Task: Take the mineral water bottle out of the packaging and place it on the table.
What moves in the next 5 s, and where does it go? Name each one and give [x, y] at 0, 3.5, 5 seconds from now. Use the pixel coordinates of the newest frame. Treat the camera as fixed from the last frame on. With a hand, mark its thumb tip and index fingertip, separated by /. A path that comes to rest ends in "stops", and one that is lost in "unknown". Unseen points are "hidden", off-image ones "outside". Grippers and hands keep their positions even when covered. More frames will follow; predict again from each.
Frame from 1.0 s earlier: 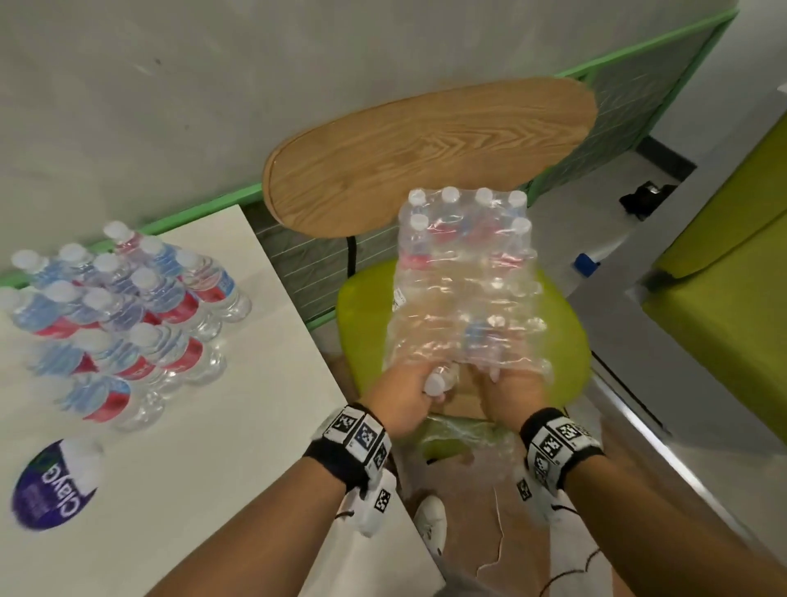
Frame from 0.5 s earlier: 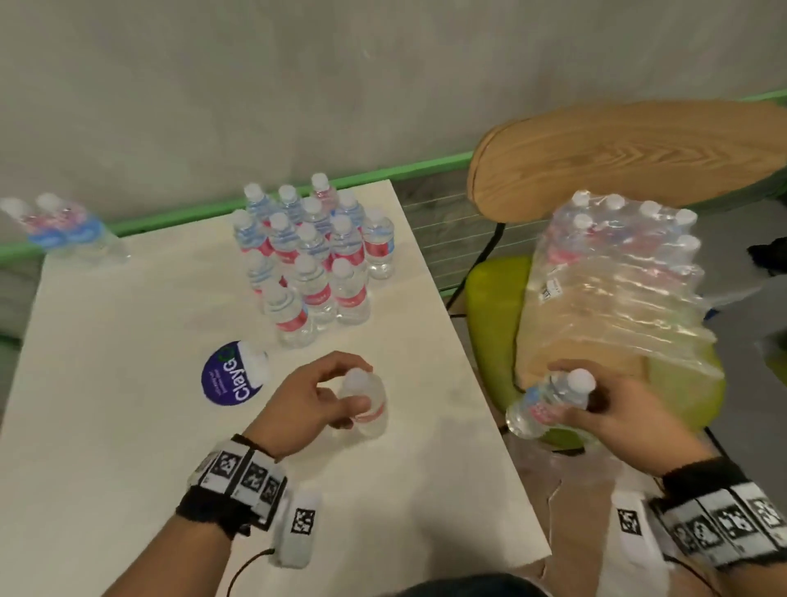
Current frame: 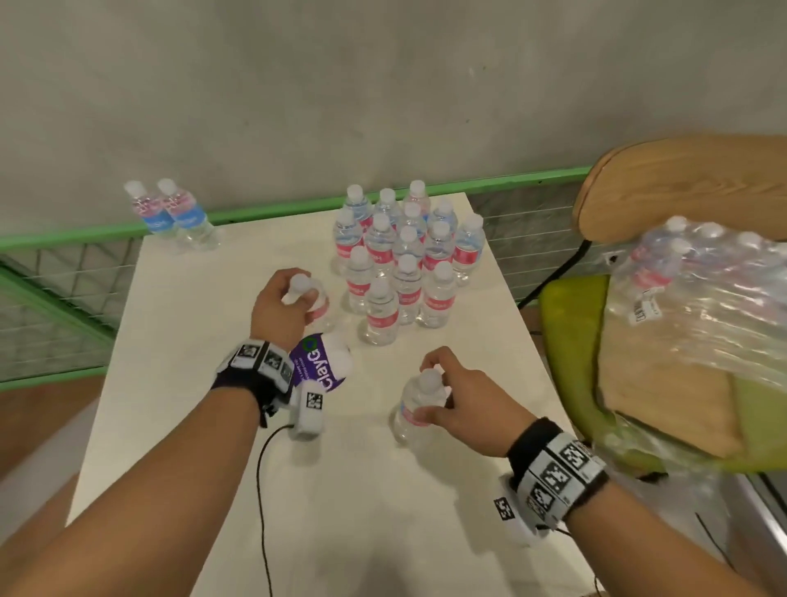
small water bottle with pink and blue label: [307, 302] [330, 289] [330, 289]
small water bottle with pink and blue label: [419, 405] [393, 338] [393, 338]
small water bottle with pink and blue label: hidden [619, 429] [348, 325]
small water bottle with pink and blue label: hidden [725, 340] [431, 323]
left hand: [313, 294]/[311, 280] [651, 419]/[616, 421] [363, 336]/[351, 314]
right hand: [414, 416]/[425, 374] [696, 358]/[695, 366] [417, 342]/[435, 310]

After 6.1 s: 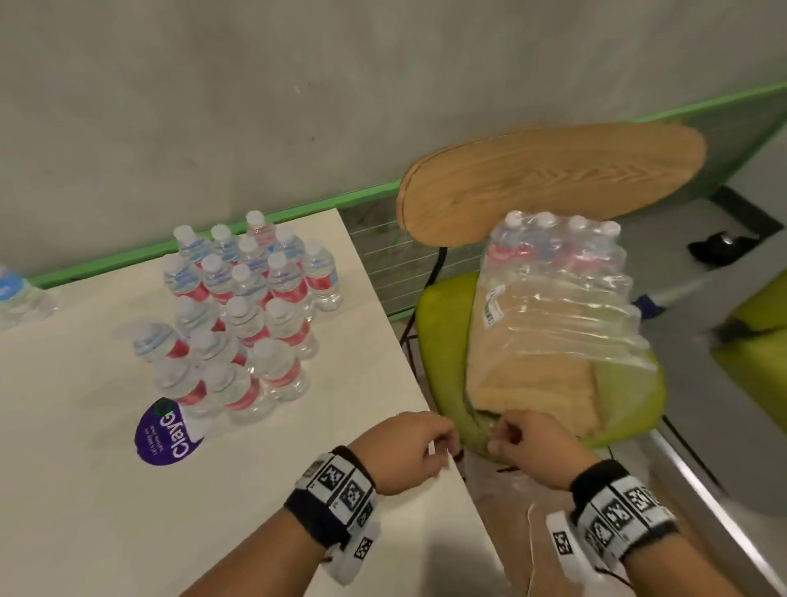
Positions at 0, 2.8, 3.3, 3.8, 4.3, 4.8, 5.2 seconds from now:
small water bottle with pink and blue label: hidden [331, 437] [174, 436] [175, 434] [172, 433] [169, 435] [168, 439]
small water bottle with pink and blue label: hidden [551, 321] [554, 359] [416, 434] [230, 436] [230, 433] [228, 424]
left hand: [444, 454]/[454, 452] [327, 431]/[323, 399] [178, 416]/[153, 406] [199, 418]/[173, 400] [195, 422]/[169, 398] [196, 439]/[174, 408] [193, 443]/[169, 401]
right hand: [494, 445]/[499, 445] [552, 356]/[553, 357] [554, 368]/[575, 368] [417, 400]/[438, 405] [202, 420]/[240, 394] [238, 439]/[221, 406] [213, 448]/[222, 399]

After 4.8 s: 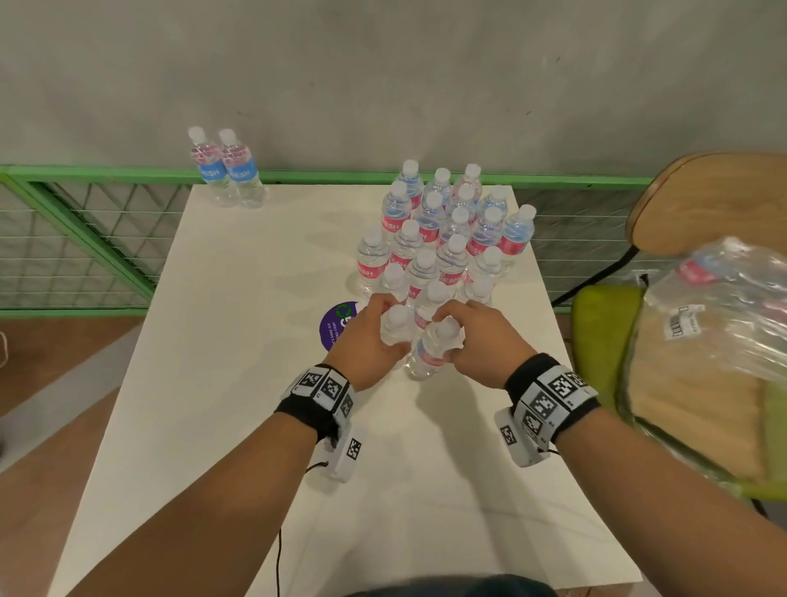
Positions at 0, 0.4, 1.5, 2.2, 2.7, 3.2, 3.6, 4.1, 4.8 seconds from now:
small water bottle with pink and blue label: [709, 266] [709, 266] [709, 266] [718, 281] [724, 293] [722, 326] [726, 404] [669, 351] [475, 368]
small water bottle with pink and blue label: outside outside outside outside outside outside outside [781, 456] [583, 406]
right hand: [447, 354]/[438, 321] [428, 354]/[438, 316] unknown

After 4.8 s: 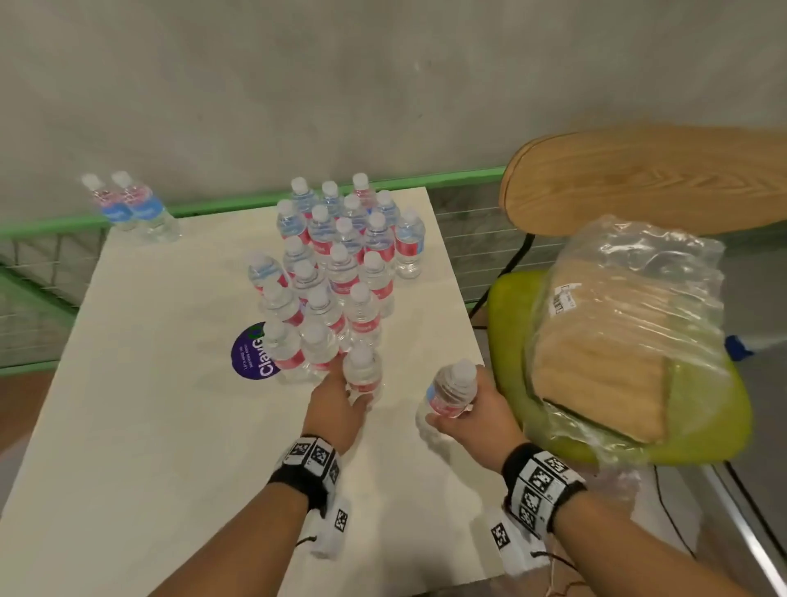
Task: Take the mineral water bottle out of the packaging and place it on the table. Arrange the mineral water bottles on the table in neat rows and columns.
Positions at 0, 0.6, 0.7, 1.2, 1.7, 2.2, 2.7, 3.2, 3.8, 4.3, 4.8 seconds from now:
small water bottle with pink and blue label: [269, 279] [269, 279] [269, 279] [269, 279] [279, 264] [242, 316] [100, 323] [112, 263] [113, 240] [117, 232] [112, 231]
small water bottle with pink and blue label: [284, 309] [284, 309] [284, 309] [284, 309] [282, 304] [297, 314] [184, 317] [171, 257] [164, 234] stops
small water bottle with pink and blue label: [448, 398] [410, 353] [406, 350] [397, 345] hidden hidden hidden hidden hidden hidden hidden
left hand: [368, 395]/[353, 355] [348, 402]/[346, 386] [324, 416]/[329, 406] [220, 320]/[222, 308] [268, 273]/[266, 235] [201, 302]/[206, 285] [70, 303]/[66, 286] [78, 242]/[70, 226] [85, 218]/[74, 199] [79, 217]/[79, 190] [73, 211]/[72, 196]
right hand: [429, 420]/[453, 384] [398, 370]/[413, 344] [395, 367]/[411, 341] [430, 354]/[442, 304] [251, 292]/[252, 274] [255, 298]/[252, 289] [130, 296]/[121, 288] [120, 231]/[112, 224] [117, 210]/[103, 198] [123, 208]/[104, 196] [127, 208]/[106, 196]

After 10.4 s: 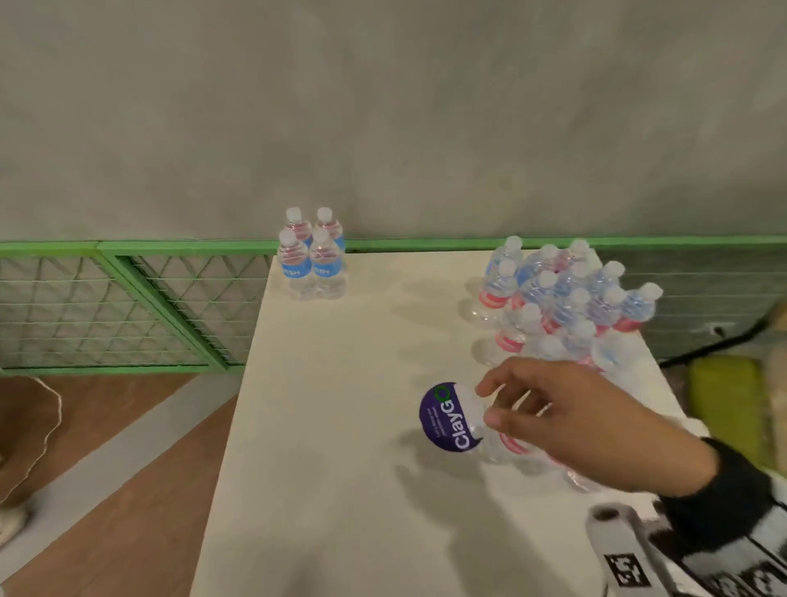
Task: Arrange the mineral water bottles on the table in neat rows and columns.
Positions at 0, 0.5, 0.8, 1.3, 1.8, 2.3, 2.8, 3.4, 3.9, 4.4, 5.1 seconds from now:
small water bottle with pink and blue label: hidden [642, 474] [642, 474] [654, 525] [429, 500] [321, 370] [320, 334] [318, 334] [318, 332] [318, 333] [327, 331]
small water bottle with pink and blue label: hidden [680, 455] [680, 455] [718, 524] [525, 517] [393, 324] [368, 253] [362, 242] [359, 238] [356, 238] [344, 233]

